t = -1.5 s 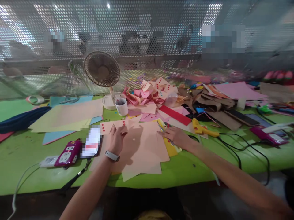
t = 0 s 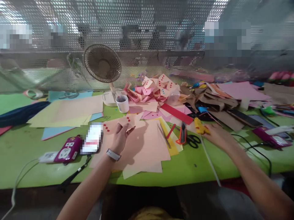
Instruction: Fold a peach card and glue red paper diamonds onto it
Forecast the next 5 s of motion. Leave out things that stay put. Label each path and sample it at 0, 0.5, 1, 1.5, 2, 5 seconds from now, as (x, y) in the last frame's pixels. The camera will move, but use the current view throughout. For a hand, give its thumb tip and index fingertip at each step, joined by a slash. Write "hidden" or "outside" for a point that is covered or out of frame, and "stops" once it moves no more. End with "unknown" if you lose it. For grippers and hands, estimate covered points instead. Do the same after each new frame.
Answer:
yellow hot glue gun: (200, 127) (204, 114) (148, 127) (148, 128) (148, 128) hidden
left hand: (130, 124)/(125, 128) (130, 124)/(126, 128) (129, 124)/(127, 129) (130, 124)/(130, 127) (130, 124)/(130, 126) (131, 124)/(132, 125)
right hand: (204, 133)/(204, 127) (199, 122)/(200, 117) (146, 134)/(147, 136) (146, 135)/(146, 134) (146, 134)/(146, 132) unknown

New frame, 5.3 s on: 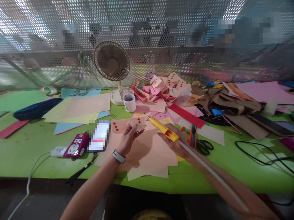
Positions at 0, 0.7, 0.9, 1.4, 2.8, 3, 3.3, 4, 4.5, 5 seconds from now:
yellow hot glue gun: (164, 130) (226, 129) (216, 127) (219, 133) stops
metal tweezers: hidden (171, 137) (171, 137) (171, 137) (171, 115) (172, 116) (179, 109) (173, 112) (175, 110) (177, 110)
left hand: (138, 125)/(138, 126) (138, 123)/(132, 129) (137, 123)/(132, 129) (135, 123)/(133, 126) (133, 122)/(130, 124) (134, 122)/(131, 125) (135, 122)/(132, 127) (136, 122)/(133, 127) stops
right hand: (162, 133)/(163, 128) (221, 136)/(230, 123) (219, 136)/(220, 124) (175, 143)/(180, 144) (165, 119)/(167, 121) (165, 120)/(166, 122) (169, 110)/(168, 112) (165, 112)/(164, 113) (168, 110)/(167, 111) (170, 110)/(169, 112)

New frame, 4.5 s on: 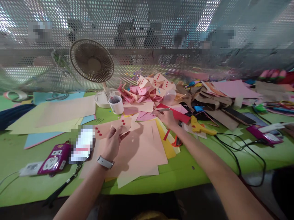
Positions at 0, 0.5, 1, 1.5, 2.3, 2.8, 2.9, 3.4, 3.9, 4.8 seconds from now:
metal tweezers: (162, 110) (164, 109) (163, 110) (167, 105) (146, 109) (145, 111) (143, 113) (145, 111) (145, 111) (143, 112)
left hand: (123, 126)/(122, 128) (124, 127)/(122, 131) (123, 126)/(121, 132) (124, 126)/(122, 130) (120, 126)/(118, 131) (119, 126)/(117, 129) (119, 126)/(117, 130) (119, 125)/(116, 131) (119, 125)/(117, 131) (120, 126)/(118, 130)
right hand: (155, 110)/(154, 111) (157, 110)/(157, 112) (157, 111)/(156, 113) (165, 101)/(163, 107) (136, 108)/(137, 112) (136, 112)/(137, 114) stops

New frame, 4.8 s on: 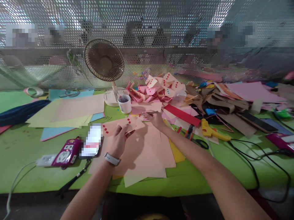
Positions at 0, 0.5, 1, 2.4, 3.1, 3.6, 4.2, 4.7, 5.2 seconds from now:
metal tweezers: (151, 112) (151, 113) (151, 112) (152, 113) (150, 114) (150, 114) (149, 122) (149, 123) (151, 119)
right hand: (144, 113)/(144, 115) (144, 113)/(143, 114) (144, 112)/(143, 114) (144, 112)/(143, 114) (143, 114)/(142, 115) (144, 113)/(143, 115) (141, 124)/(138, 124) (141, 123)/(140, 122) (142, 117)/(142, 120)

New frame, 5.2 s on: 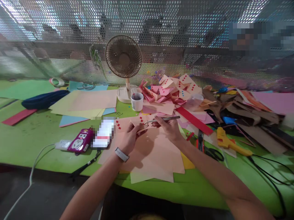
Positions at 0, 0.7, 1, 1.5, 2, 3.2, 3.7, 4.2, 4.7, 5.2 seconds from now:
peach card with red diamonds: (130, 122) (130, 123) (130, 123) (131, 123) (133, 124) (134, 123) (133, 123) (140, 125) (153, 126) (156, 125)
metal tweezers: (164, 119) (163, 120) (164, 120) (163, 119) (163, 119) (175, 113) (171, 124) (175, 138) hidden hidden
left hand: (142, 124)/(141, 123) (143, 124)/(142, 123) (143, 125)/(142, 124) (144, 125)/(144, 122) (146, 126)/(145, 124) (148, 126)/(146, 124) (148, 127)/(145, 124) (156, 134)/(152, 130) (170, 140)/(166, 133) (169, 138)/(166, 130)
right hand: (156, 117)/(154, 120) (155, 119)/(153, 120) (155, 118)/(154, 120) (155, 119)/(153, 120) (154, 119)/(153, 122) (166, 111)/(162, 114) (170, 127)/(165, 121) (176, 128)/(170, 124) (166, 131)/(168, 132) (170, 130)/(170, 133)

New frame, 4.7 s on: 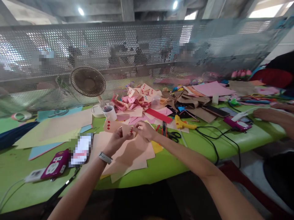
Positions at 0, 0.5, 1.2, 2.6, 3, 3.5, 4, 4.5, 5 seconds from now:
left hand: (133, 134)/(132, 131) (135, 133)/(134, 129) (135, 134)/(134, 132) (136, 135)/(135, 133) (136, 135)/(135, 133) (137, 137)/(137, 134) (136, 137)/(136, 133) (137, 138)/(137, 133) (135, 135)/(135, 131)
right hand: (131, 128)/(135, 130) (135, 127)/(138, 131) (136, 125)/(141, 131) (137, 126)/(139, 128) (135, 129)/(137, 130) (135, 128)/(138, 129) (139, 122)/(142, 127) (135, 128)/(138, 131) (135, 129)/(138, 132)

